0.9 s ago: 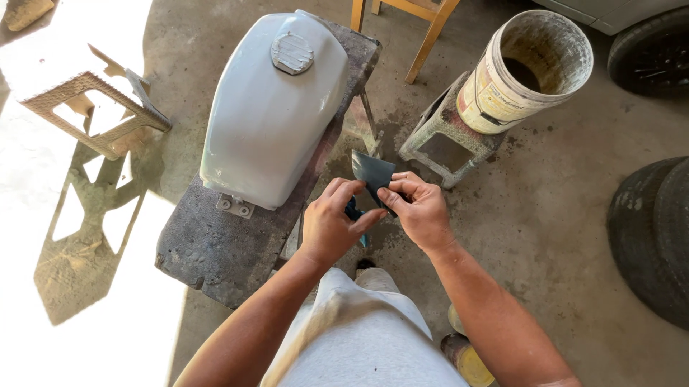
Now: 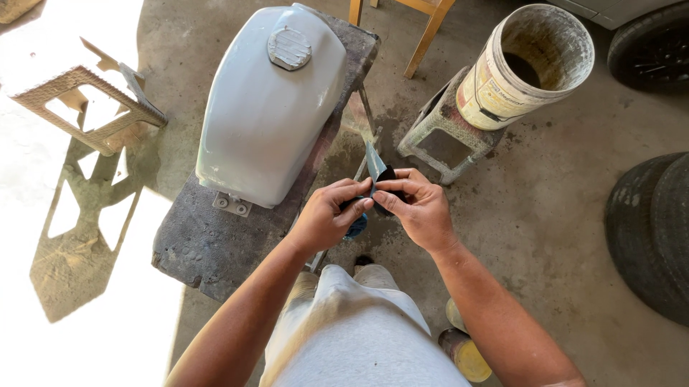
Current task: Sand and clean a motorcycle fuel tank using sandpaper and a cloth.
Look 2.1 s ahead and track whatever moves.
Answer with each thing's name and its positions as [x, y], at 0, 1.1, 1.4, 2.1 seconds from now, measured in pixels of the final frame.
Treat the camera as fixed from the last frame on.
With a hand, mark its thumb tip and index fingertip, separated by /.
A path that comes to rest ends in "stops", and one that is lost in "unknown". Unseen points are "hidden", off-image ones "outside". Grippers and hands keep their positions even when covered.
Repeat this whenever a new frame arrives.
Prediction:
gray sandpaper sheet: [375, 172] [368, 183] [372, 190] [366, 188]
black rectangular sanding block: [388, 183] [435, 172] [391, 185] [386, 188]
left hand: [371, 202]/[373, 180] [344, 186]/[349, 184] [355, 196]/[360, 197] [357, 195]/[360, 188]
right hand: [379, 196]/[377, 186] [436, 180]/[435, 171] [398, 189]/[403, 174] [394, 196]/[400, 185]

